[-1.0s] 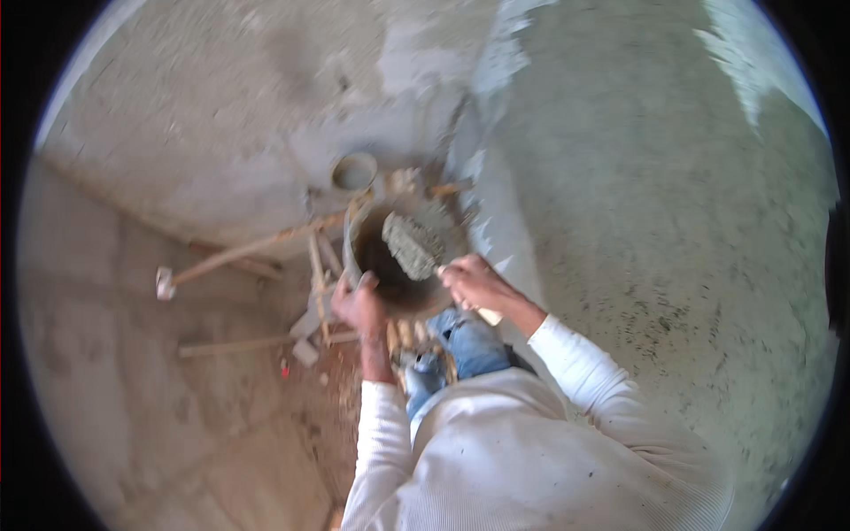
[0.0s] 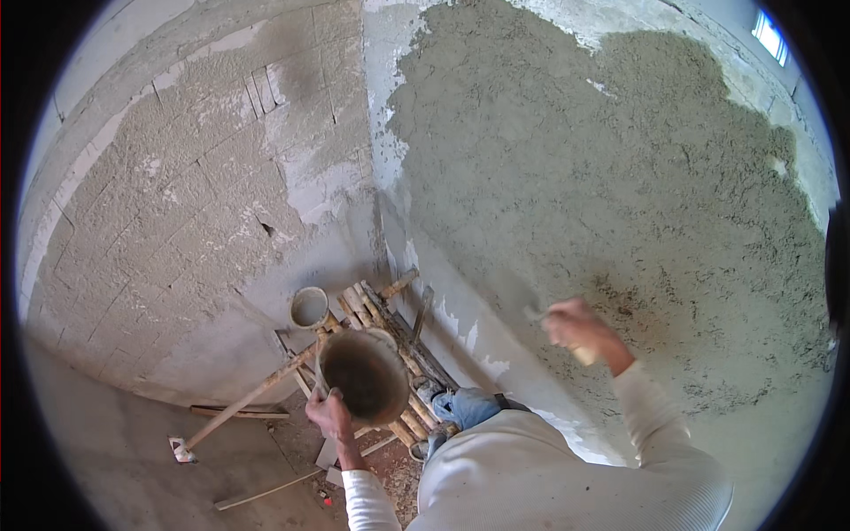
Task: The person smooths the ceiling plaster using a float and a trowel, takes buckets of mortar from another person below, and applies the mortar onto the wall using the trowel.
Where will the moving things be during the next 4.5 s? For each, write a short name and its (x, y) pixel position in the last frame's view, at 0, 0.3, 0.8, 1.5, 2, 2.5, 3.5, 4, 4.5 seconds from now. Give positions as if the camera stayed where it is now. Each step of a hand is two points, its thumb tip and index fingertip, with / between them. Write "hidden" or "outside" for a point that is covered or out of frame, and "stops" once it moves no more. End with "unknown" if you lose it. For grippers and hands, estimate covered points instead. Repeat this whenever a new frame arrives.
white mortar bucket: (363, 377) (416, 320) (334, 323) (280, 337) (277, 342) (265, 343) (269, 339) (295, 342) (332, 344)
trowel with wooden handle: (542, 319) (418, 321) (394, 295) (293, 304) (284, 327) (286, 343) (284, 320) (323, 366) (367, 319)
left hand: (336, 392)/(336, 384) (378, 327)/(378, 324) (310, 341)/(308, 330) (257, 353)/(258, 360) (236, 360)/(231, 377) (227, 365)/(230, 373) (250, 351)/(248, 362) (275, 391)/(266, 408) (322, 377)/(312, 377)
right hand: (546, 324)/(548, 331) (433, 351)/(435, 348) (414, 322)/(416, 310) (309, 325)/(310, 319) (299, 339)/(303, 339) (312, 352)/(316, 350) (297, 309)/(294, 303) (325, 357)/(354, 366) (382, 317)/(395, 331)

